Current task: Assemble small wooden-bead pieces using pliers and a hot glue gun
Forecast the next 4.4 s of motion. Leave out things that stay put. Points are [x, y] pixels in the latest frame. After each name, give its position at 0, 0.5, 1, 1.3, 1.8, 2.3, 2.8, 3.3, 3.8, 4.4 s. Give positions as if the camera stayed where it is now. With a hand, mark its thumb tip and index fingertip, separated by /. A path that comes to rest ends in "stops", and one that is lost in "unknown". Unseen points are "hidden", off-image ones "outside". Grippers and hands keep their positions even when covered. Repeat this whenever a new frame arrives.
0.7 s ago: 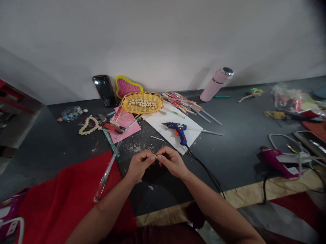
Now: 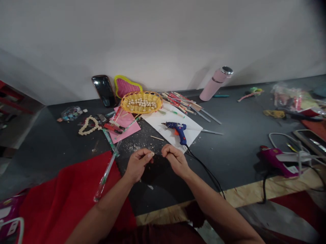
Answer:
right hand: [164, 154]/[162, 157] [158, 155]/[155, 156] [157, 156]/[154, 155] [157, 157]/[155, 157] [156, 158]/[155, 157] [157, 159]/[153, 155] [156, 159]/[153, 154] [157, 159]/[154, 156] stops

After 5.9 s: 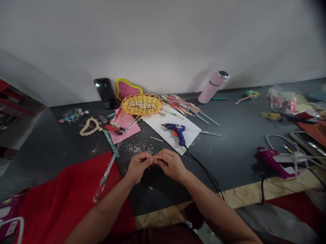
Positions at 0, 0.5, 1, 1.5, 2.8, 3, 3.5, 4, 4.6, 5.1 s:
left hand: [153, 159]/[152, 164] [153, 156]/[152, 161] [153, 158]/[152, 162] [154, 158]/[154, 160] [154, 157]/[153, 162] [154, 158]/[153, 163] [155, 159]/[154, 162] [154, 158]/[156, 158] [154, 159]/[155, 160] [155, 160]/[154, 162]

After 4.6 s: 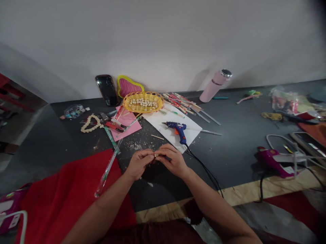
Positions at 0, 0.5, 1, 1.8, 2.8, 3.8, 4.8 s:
small wooden bead piece: [155, 155] [155, 157] [156, 157] [154, 153] [135, 153] [124, 150] [124, 151]
left hand: [155, 156]/[156, 158] [157, 157]/[156, 160] [155, 157]/[155, 161] [152, 150]/[153, 155] [135, 156]/[135, 154] [122, 153]/[124, 151] [123, 153]/[125, 153]
right hand: [158, 157]/[154, 154] [158, 158]/[154, 155] [157, 160]/[154, 155] [161, 155]/[157, 150] [168, 146]/[164, 140] [152, 142]/[152, 143] [148, 151]/[144, 150]

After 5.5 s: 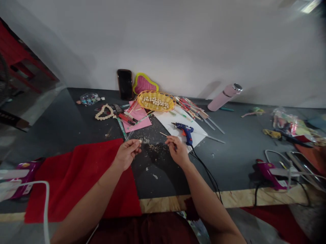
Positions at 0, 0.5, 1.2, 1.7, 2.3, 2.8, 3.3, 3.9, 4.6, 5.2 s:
small wooden bead piece: [140, 142] [141, 141] [151, 153] [151, 154] [152, 156] [151, 156] [152, 155] [152, 156] [149, 108] [148, 97]
left hand: [140, 142]/[140, 142] [140, 143]/[140, 143] [151, 155]/[149, 157] [151, 153]/[149, 157] [151, 155]/[151, 158] [152, 156]/[150, 160] [152, 155]/[151, 157] [152, 155]/[150, 158] [149, 109]/[149, 108] [149, 98]/[148, 97]
right hand: [171, 144]/[166, 140] [167, 144]/[165, 142] [153, 155]/[149, 154] [153, 157]/[150, 153] [152, 159]/[151, 154] [151, 159]/[150, 157] [152, 158]/[151, 154] [152, 158]/[151, 155] [164, 151]/[157, 149] [163, 151]/[156, 147]

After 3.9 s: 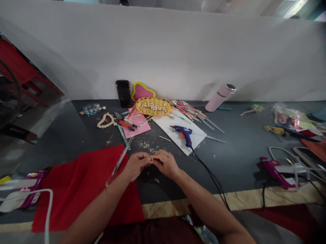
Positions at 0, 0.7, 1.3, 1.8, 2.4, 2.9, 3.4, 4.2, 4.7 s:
small wooden bead piece: [152, 159] [147, 114] [146, 104] hidden hidden hidden hidden hidden hidden
small wooden bead piece: hidden hidden hidden hidden hidden [153, 155] [153, 155] [153, 155] [152, 163]
left hand: [151, 158]/[150, 162] [146, 114]/[146, 114] [146, 105]/[146, 103] [146, 131]/[142, 131] [144, 159]/[147, 155] [149, 157]/[152, 157] [149, 157]/[151, 156] [149, 161]/[154, 154] [150, 166]/[156, 163]
right hand: [151, 161]/[150, 159] [163, 154]/[156, 152] [163, 154]/[155, 151] [172, 140]/[170, 137] [169, 142]/[168, 143] [155, 160]/[152, 161] [156, 158]/[153, 157] [163, 151]/[157, 150] [134, 134]/[134, 130]

